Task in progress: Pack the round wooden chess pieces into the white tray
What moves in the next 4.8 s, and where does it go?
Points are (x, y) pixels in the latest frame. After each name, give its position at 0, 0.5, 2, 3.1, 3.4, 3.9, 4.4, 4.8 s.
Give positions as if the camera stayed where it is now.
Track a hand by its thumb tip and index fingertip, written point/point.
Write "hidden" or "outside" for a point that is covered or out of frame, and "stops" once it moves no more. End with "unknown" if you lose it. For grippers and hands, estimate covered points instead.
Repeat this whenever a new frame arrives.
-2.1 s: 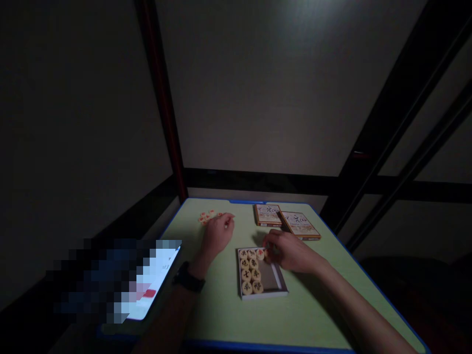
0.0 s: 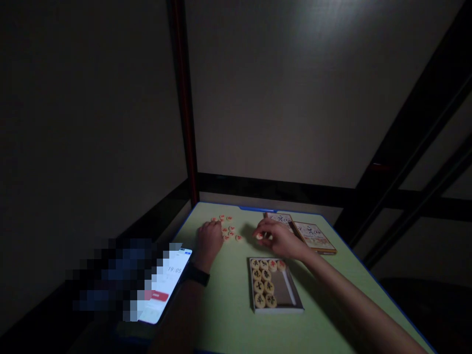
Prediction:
round wooden chess piece with red character: (260, 236) (279, 252) hidden hidden (275, 275) stops
round wooden chess piece with red character: hidden hidden (247, 233) (250, 235) (249, 236) (257, 239) hidden hidden
left hand: (217, 231)/(220, 228) (218, 229)/(219, 226) (247, 235)/(250, 232) (251, 238)/(253, 235) (251, 238)/(254, 233) (257, 243)/(261, 235) (277, 267)/(270, 255) (274, 257)/(271, 253)
right hand: (259, 241)/(253, 239) (280, 260)/(273, 254) (282, 281)/(274, 279) (276, 277)/(272, 275) (283, 275)/(278, 278) (285, 265)/(282, 269) (275, 264)/(266, 258) (277, 266)/(273, 267)

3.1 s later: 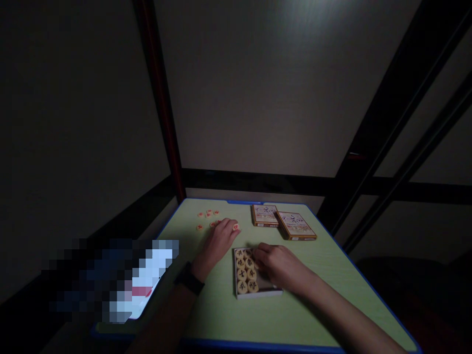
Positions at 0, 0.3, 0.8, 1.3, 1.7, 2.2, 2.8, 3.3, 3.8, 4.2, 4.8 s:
round wooden chess piece with red character: (236, 227) (235, 228) (243, 230) hidden hidden hidden (258, 261) stops
left hand: (237, 230)/(239, 227) (236, 230)/(240, 225) (243, 235)/(246, 226) (260, 255)/(254, 245) (256, 246)/(255, 242) (253, 249)/(240, 259) (234, 226)/(236, 231) (212, 222)/(214, 221) (217, 224)/(220, 227) (211, 220)/(215, 223) (218, 233)/(220, 229)
right hand: (260, 264)/(256, 263) (266, 262)/(261, 265) (268, 253)/(265, 256) (258, 252)/(249, 247) (260, 254)/(257, 255) (266, 265)/(261, 267) (269, 264)/(259, 261) (262, 260)/(260, 257) (228, 222)/(222, 220) (228, 222)/(224, 224) (261, 240)/(253, 240)

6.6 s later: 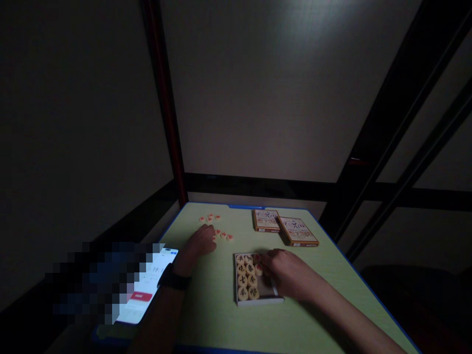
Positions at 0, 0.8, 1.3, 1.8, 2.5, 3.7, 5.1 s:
round wooden chess piece with red character: hidden hidden (219, 233) (236, 245) (267, 268) (269, 268) hidden
left hand: (207, 244)/(213, 240) (208, 243)/(215, 240) (216, 237)/(221, 236) unknown
right hand: (271, 275)/(262, 270) (277, 269)/(270, 270) (274, 254)/(269, 256) (255, 254)/(250, 244) (275, 269)/(271, 272) (253, 248)/(253, 246) (250, 251)/(244, 245)

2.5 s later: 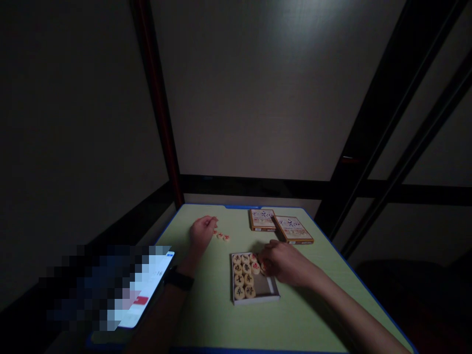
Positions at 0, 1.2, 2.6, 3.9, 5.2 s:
left hand: (215, 218)/(217, 224) (212, 240)/(217, 236) (245, 247)/(245, 247) (239, 228)/(239, 232) (236, 223)/(233, 231)
right hand: (272, 267)/(267, 271) (250, 248)/(249, 245) (246, 250)/(241, 244) (263, 259)/(261, 255) (270, 280)/(270, 279)

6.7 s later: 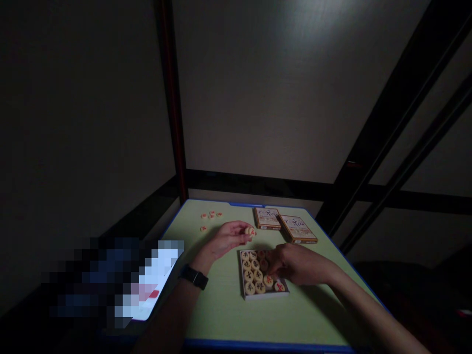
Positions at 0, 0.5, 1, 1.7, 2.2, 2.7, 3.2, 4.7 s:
round wooden chess piece with red character: (251, 231) (235, 227) hidden hidden (228, 224) (249, 230) (257, 237) hidden
round wooden chess piece with red character: hidden hidden hidden hidden (231, 210) (265, 225) hidden hidden
left hand: (253, 240)/(251, 230) (241, 229)/(236, 226) unknown
right hand: (276, 273)/(272, 287) (245, 218)/(237, 220) (214, 215)/(206, 216) (207, 218)/(205, 221) (231, 213)/(226, 209) (265, 229)/(261, 224) (259, 244)/(257, 235) (274, 272)/(268, 265)

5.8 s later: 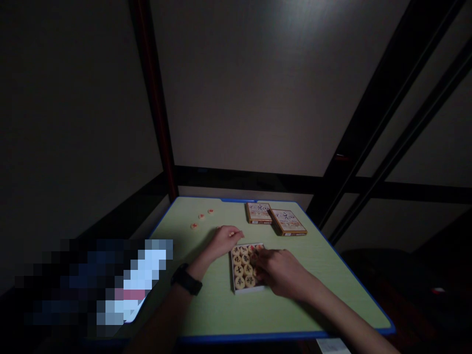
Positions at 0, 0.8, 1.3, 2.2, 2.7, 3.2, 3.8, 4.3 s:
round wooden chess piece with red character: hidden hidden (219, 229) (219, 230) (216, 233) (233, 216) (242, 219) (252, 246)
round wooden chess piece with red character: (194, 226) (194, 226) (198, 227) (206, 228) (204, 223) (216, 222) (233, 220) hidden
round wooden chess piece with red character: hidden hidden hidden (212, 231) (215, 232) (218, 233) (224, 236) hidden
left hand: (242, 234)/(243, 240) (239, 230)/(242, 234) (197, 227)/(195, 222) (207, 231)/(209, 227) (203, 223)/(207, 226) (227, 216)/(228, 223) (235, 214)/(234, 226) (242, 224)/(238, 235)
right hand: (261, 273)/(254, 268) (265, 272)/(259, 269) (271, 274)/(268, 276) (225, 232)/(217, 231) (219, 234)/(212, 235) (231, 220)/(227, 211) (238, 221)/(237, 216) (253, 248)/(247, 243)

